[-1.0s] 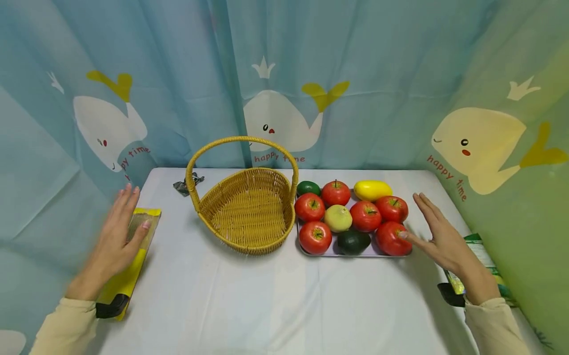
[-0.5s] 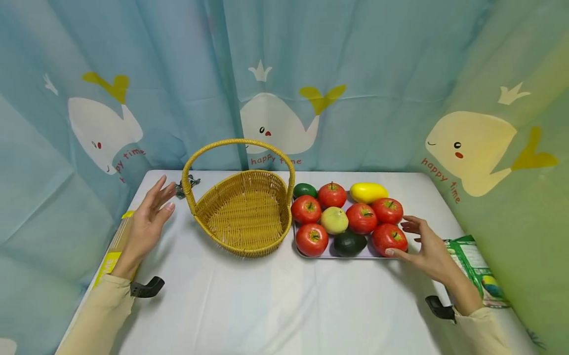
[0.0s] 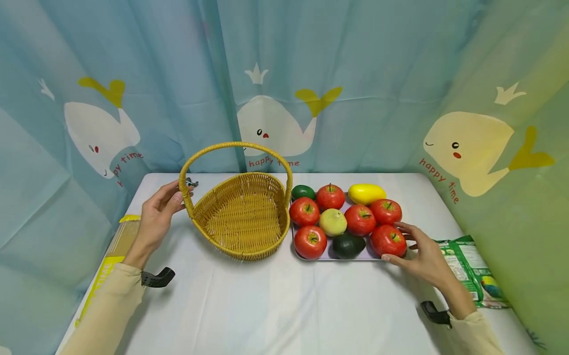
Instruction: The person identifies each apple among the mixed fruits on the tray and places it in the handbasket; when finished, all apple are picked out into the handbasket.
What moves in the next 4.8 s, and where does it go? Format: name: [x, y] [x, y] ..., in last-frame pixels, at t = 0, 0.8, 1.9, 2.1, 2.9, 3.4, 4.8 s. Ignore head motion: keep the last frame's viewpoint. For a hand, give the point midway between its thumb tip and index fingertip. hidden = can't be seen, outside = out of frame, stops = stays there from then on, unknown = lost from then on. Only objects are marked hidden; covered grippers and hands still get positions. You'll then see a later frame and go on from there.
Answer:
red apple: [388, 242] [393, 242] [358, 221] [344, 218] [305, 212] [287, 211] [245, 204]
right hand: [400, 242] [401, 240] [368, 219] [355, 214] [314, 210] [296, 210] [253, 204]

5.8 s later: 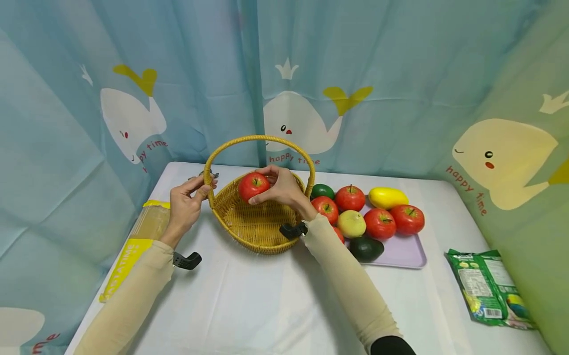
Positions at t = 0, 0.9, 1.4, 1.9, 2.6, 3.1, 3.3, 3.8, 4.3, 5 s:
right hand: [264, 188] [260, 191] [261, 193] [260, 193] [261, 195] [261, 195] [261, 192] [273, 193] [295, 216] [340, 240]

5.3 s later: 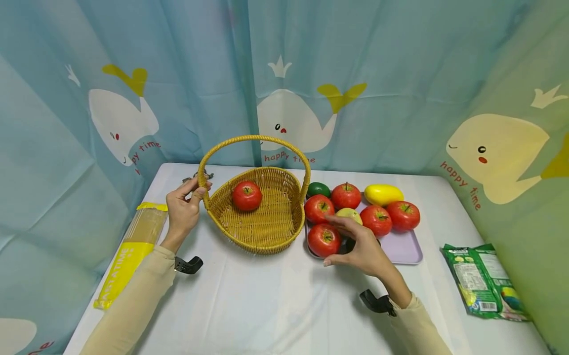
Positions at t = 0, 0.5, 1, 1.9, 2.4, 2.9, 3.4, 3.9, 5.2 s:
red apple: [324, 240] [323, 238] [323, 240] [323, 243] [324, 242] [323, 236] [319, 236] [310, 232] [289, 205]
right hand: [336, 240] [332, 242] [333, 242] [334, 242] [334, 242] [335, 234] [332, 235] [331, 226] [297, 204]

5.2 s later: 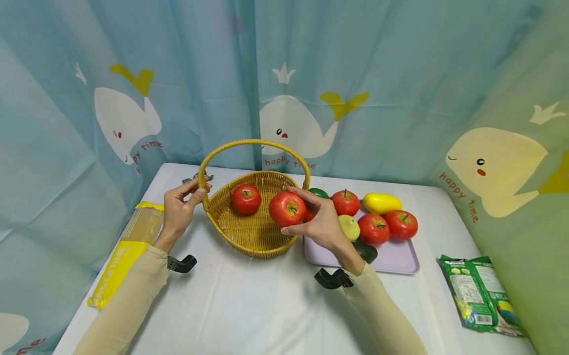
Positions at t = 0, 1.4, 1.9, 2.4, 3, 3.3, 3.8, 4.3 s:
red apple: [287, 209] [272, 190] [272, 189] [271, 189] [272, 189] [272, 191] stops
right hand: [295, 209] [279, 184] [280, 182] [279, 183] [281, 184] [281, 186] [279, 190] [278, 191]

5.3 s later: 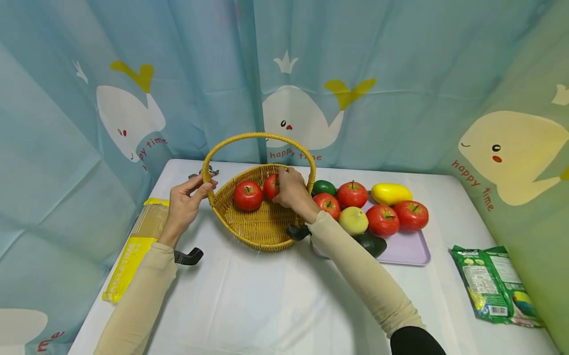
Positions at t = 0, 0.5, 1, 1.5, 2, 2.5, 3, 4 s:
right hand: [285, 185] [282, 197] [313, 214] [362, 211] [401, 209] [427, 202] [423, 208] [434, 209]

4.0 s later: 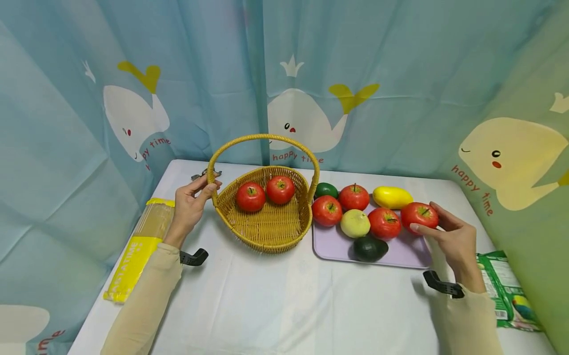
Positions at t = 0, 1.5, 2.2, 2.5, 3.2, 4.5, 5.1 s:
red apple: [419, 219] [347, 215] [314, 215] [298, 218] [279, 216] [262, 209] [255, 215]
right hand: [434, 212] [362, 212] [327, 213] [313, 213] [290, 212] [274, 209] [268, 215]

